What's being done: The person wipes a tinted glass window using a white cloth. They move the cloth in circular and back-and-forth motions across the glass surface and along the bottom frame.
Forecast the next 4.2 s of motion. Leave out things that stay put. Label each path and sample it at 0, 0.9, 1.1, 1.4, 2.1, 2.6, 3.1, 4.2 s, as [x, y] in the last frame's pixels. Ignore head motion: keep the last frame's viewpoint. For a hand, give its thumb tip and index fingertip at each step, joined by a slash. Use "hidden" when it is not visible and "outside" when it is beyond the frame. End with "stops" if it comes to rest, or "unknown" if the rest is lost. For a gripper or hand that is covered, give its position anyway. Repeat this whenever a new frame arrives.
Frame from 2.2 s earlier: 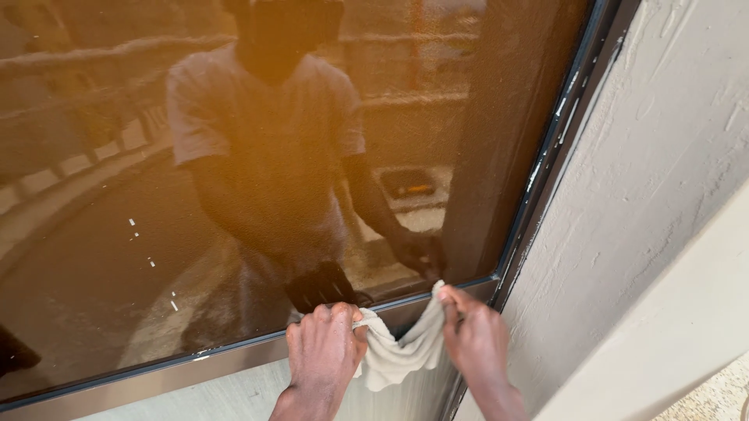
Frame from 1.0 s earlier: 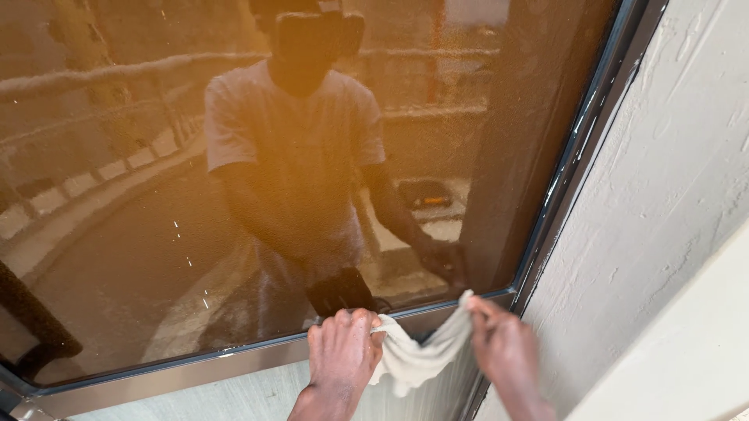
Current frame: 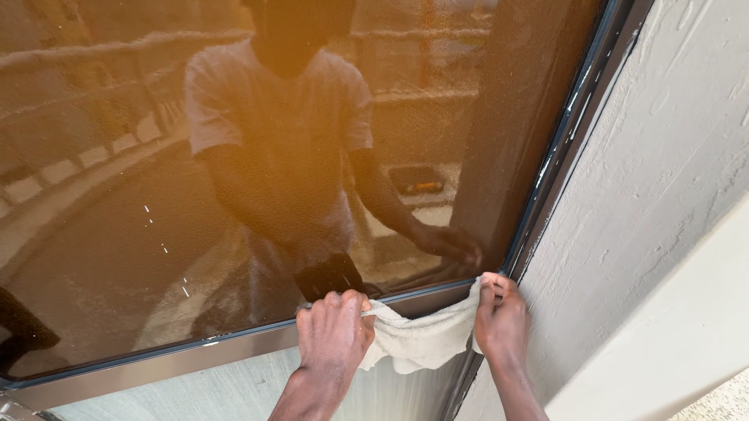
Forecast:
white cloth: [424, 337] [412, 345] [418, 346] [415, 341] [404, 347] [402, 350] [402, 351] [407, 347]
right hand: [487, 283]/[480, 278] [461, 295]/[452, 282] [467, 286]/[461, 284] [462, 284]/[456, 282] [439, 291]/[429, 286] [433, 294]/[422, 289] [433, 294]/[424, 290] [433, 285]/[440, 293]

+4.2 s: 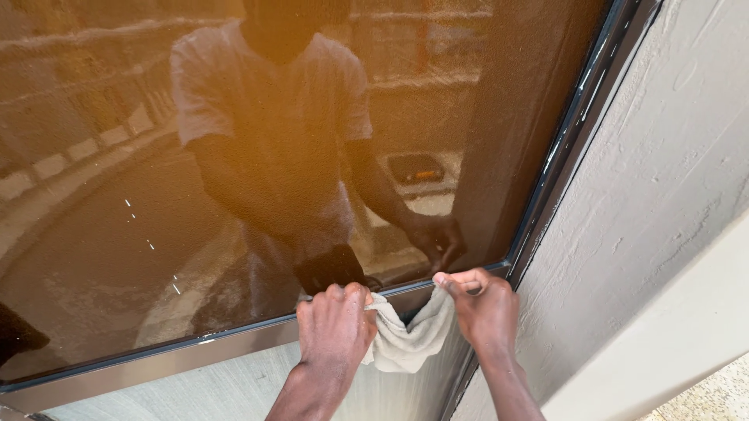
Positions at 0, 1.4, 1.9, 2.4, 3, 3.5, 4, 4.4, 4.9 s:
white cloth: [408, 339] [408, 334] [427, 335] [424, 336] [430, 334] [428, 336] [424, 341] [421, 346] [415, 348]
left hand: [359, 313]/[361, 306] [355, 315]/[362, 308] [365, 314]/[364, 307] [368, 311]/[362, 308] [376, 315]/[361, 317] [361, 317]/[367, 327] [360, 325]/[363, 320] stops
right hand: [435, 277]/[442, 284] [458, 284]/[454, 277] [492, 273]/[485, 276] [470, 285]/[466, 272] [471, 273]/[473, 275] [467, 275]/[466, 274] [453, 280]/[457, 280] [447, 281]/[445, 286] [428, 284]/[428, 285]

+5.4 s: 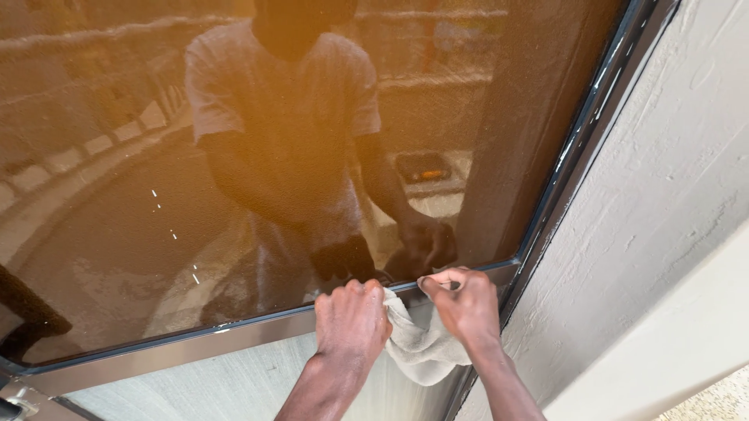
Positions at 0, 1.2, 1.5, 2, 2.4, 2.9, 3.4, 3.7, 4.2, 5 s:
white cloth: [420, 345] [420, 343] [402, 340] [421, 341] [399, 345] [395, 347] [420, 330] [371, 351] [387, 333] [382, 329]
left hand: [368, 314]/[370, 309] [377, 312]/[368, 306] [369, 313]/[368, 306] [372, 313]/[370, 300] [370, 312]/[369, 303] [368, 309]/[371, 303] [355, 308]/[354, 303] [325, 314]/[319, 310] stops
right hand: [425, 280]/[428, 282] [430, 278]/[431, 282] [413, 287]/[407, 287] [442, 281]/[435, 282] [407, 288]/[404, 283] [402, 290]/[397, 283] [443, 269]/[449, 281] [384, 282]/[390, 286] [425, 276]/[434, 278] [422, 276]/[424, 276]

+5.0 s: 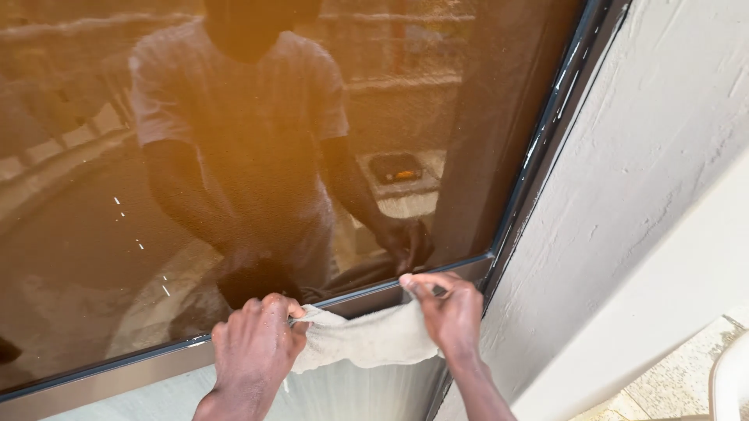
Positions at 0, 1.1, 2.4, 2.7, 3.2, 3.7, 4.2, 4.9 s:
white cloth: [365, 336] [365, 338] [365, 341] [370, 340] [334, 360] [356, 345] [360, 349] [330, 359]
right hand: [403, 279]/[405, 279] [413, 281]/[412, 276] [399, 289]/[389, 285] [413, 284]/[405, 280] [343, 313]/[330, 314] [383, 298]/[376, 293] [389, 294]/[381, 291] [348, 307]/[337, 304]

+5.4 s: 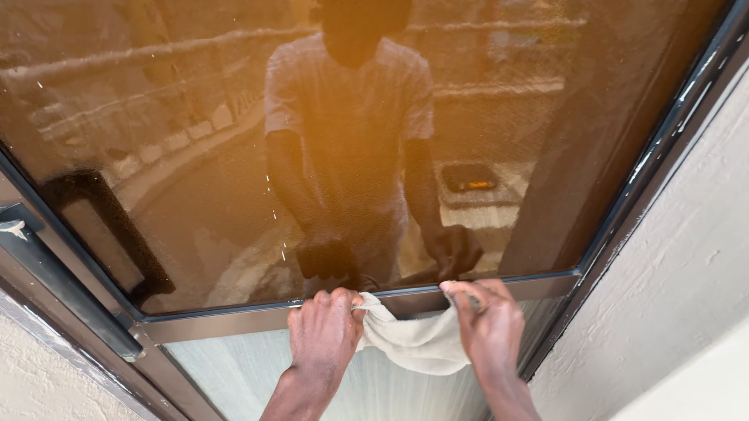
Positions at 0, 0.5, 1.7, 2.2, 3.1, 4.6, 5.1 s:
white cloth: [414, 339] [397, 342] [397, 335] [361, 343] [388, 351] [487, 339] [466, 350]
left hand: [354, 315]/[357, 305] [351, 317]/[354, 308] [340, 317]/[345, 307] [330, 316]/[338, 308] [346, 325]/[354, 315] [418, 320]/[423, 327] [418, 317]/[421, 320]
right hand: [451, 290]/[448, 285] [426, 302]/[418, 292] [424, 283]/[443, 299] [363, 292]/[376, 306] [411, 294]/[420, 315] [532, 293]/[536, 300] [494, 290]/[490, 292]

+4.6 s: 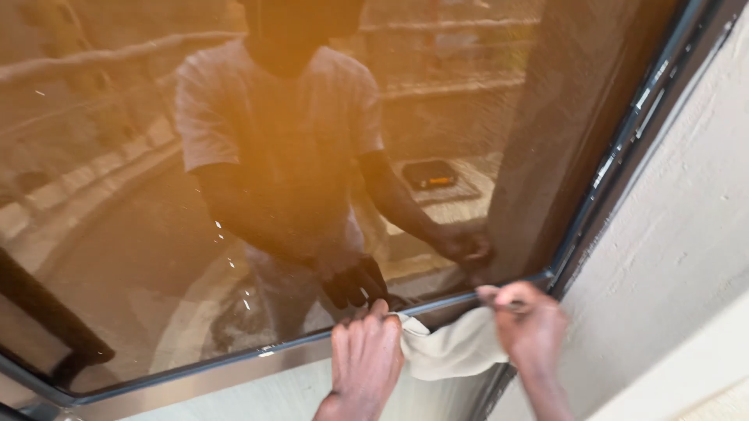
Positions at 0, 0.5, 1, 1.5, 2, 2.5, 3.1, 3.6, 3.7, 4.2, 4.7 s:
white cloth: [449, 346] [429, 360] [404, 356] [421, 348] [408, 356] [378, 361] [311, 378] [346, 369] [352, 366] [320, 371] [340, 368]
left hand: [380, 335]/[385, 341] [379, 331]/[383, 334] [380, 332]/[386, 323] [364, 333]/[371, 322] [368, 340]/[371, 323] [349, 349]/[351, 332] [280, 364]/[287, 344] [286, 356]/[285, 342] [290, 353]/[290, 345] [286, 358]/[288, 341] [288, 357]/[292, 337]
right hand: [490, 293]/[493, 301] [452, 297]/[448, 299] [412, 315]/[406, 315] [457, 304]/[457, 300] [425, 309]/[425, 306] [387, 319]/[392, 321] [315, 336]/[321, 342] [369, 314]/[381, 315] [379, 314]/[391, 317] [328, 321]/[342, 329] [369, 315]/[376, 305]

